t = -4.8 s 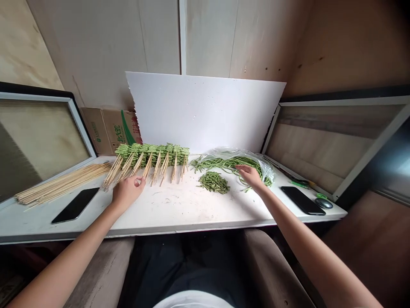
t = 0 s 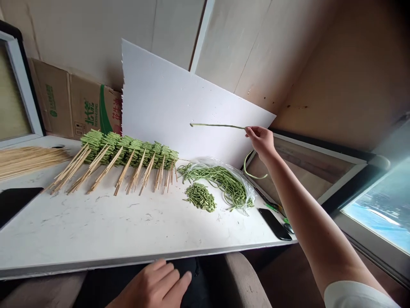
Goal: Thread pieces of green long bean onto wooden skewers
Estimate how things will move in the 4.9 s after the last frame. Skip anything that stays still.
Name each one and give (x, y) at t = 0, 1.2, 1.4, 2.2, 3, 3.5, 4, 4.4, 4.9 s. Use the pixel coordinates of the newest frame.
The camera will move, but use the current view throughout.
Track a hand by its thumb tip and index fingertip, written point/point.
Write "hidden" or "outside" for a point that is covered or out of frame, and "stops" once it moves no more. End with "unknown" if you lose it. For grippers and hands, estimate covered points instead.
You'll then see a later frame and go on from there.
green long bean: (249, 130) (170, 204) (172, 207) (174, 261) (173, 300) (171, 301) (173, 306) outside (172, 280)
right hand: (245, 128)/(244, 130) (191, 213)/(193, 213) (203, 214)/(200, 217) (193, 228)/(189, 201) (198, 225)/(195, 220) (188, 225)/(184, 221) (187, 233)/(182, 227) (189, 239)/(182, 236) (206, 205)/(202, 203)

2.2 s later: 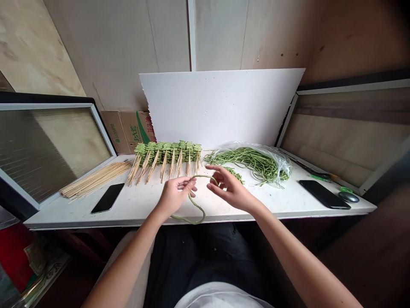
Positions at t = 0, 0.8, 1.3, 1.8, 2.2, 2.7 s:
green long bean: (202, 211) (202, 228) (201, 228) (203, 230) (202, 236) (203, 223)
left hand: (198, 182)/(198, 183) (203, 185)/(201, 181) (202, 185)/(201, 183) (202, 185)/(201, 186) (202, 186)/(199, 189) (184, 175)/(183, 178)
right hand: (209, 186)/(205, 170) (211, 183)/(210, 181) (205, 184)/(205, 185) (203, 188)/(203, 188) (204, 190)/(203, 193) (222, 175)/(221, 176)

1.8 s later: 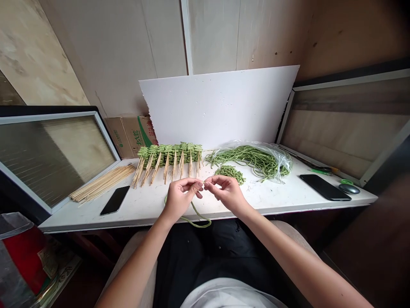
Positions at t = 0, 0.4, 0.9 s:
left hand: (203, 183)/(203, 183) (203, 183)/(201, 187) (185, 174)/(185, 177)
right hand: (205, 184)/(204, 185) (205, 186)/(204, 190) (222, 172)/(222, 174)

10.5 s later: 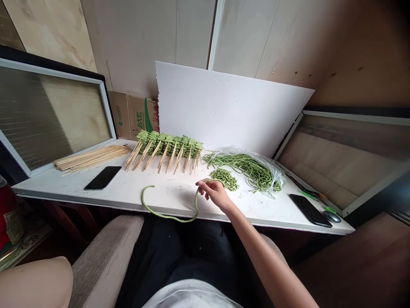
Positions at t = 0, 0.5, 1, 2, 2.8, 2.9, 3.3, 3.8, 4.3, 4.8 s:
green long bean: (174, 218) (185, 214) (180, 208) (168, 217) (165, 219) (164, 218) (166, 214) (165, 215) stops
right hand: (200, 182)/(198, 192) (203, 175)/(197, 180) (211, 172)/(209, 171) (202, 177)/(201, 179) (202, 185)/(204, 183) (198, 186)/(200, 178) (203, 176)/(200, 175) (199, 183)/(199, 186) (208, 182)/(205, 185) (208, 175)/(202, 180)

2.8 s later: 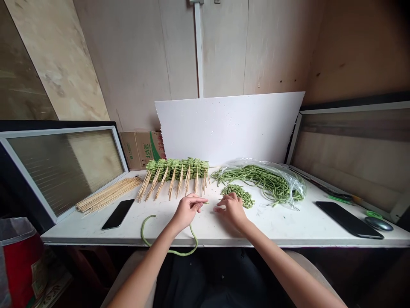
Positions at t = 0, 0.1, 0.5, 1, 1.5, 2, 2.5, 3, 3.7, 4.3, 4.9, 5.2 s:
green long bean: (179, 254) (179, 253) (180, 249) (179, 250) (177, 252) (177, 252) (178, 241) (151, 241) (153, 236) (156, 235) (156, 233) (156, 228)
left hand: (205, 201)/(208, 200) (205, 200)/(206, 197) (208, 202)/(206, 200) (205, 207)/(208, 212) (204, 203)/(205, 205) (206, 204)/(204, 200) (208, 206)/(208, 204) (208, 203)/(209, 207) (205, 202)/(205, 202) (211, 207)/(208, 199) (210, 208)/(209, 207) (208, 212)/(209, 213)
right hand: (213, 208)/(215, 205) (209, 210)/(210, 201) (211, 200)/(209, 198) (209, 207)/(210, 211) (219, 204)/(217, 207) (217, 197)/(212, 203) (214, 196)/(211, 195) (211, 200)/(211, 204) (216, 208)/(217, 208) (214, 197)/(210, 197) (210, 205)/(211, 204) (213, 210)/(209, 211)

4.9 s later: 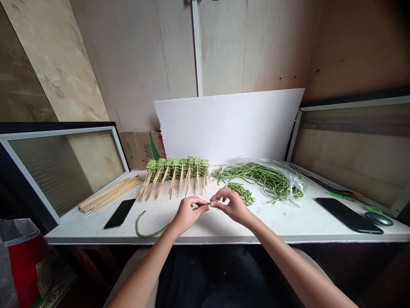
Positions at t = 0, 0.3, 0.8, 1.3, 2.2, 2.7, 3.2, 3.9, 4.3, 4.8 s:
green long bean: (158, 232) (157, 227) (164, 229) (158, 228) (172, 249) (172, 245) (180, 238) (151, 256) (145, 258) (177, 248)
left hand: (211, 206)/(210, 205) (208, 210)/(209, 211) (210, 220)/(214, 227) (209, 210)/(210, 211) (204, 200)/(208, 205) (207, 203)/(207, 195) (210, 205)/(210, 202) (210, 207)/(212, 207) (209, 208)/(211, 214) (205, 200)/(206, 204)
right hand: (210, 203)/(212, 202) (214, 208)/(210, 209) (217, 221)/(214, 222) (210, 214)/(211, 211) (217, 202)/(218, 205) (216, 203)/(214, 197) (214, 201)/(215, 200) (215, 205)/(212, 207) (209, 208)/(211, 209) (217, 199)/(218, 201)

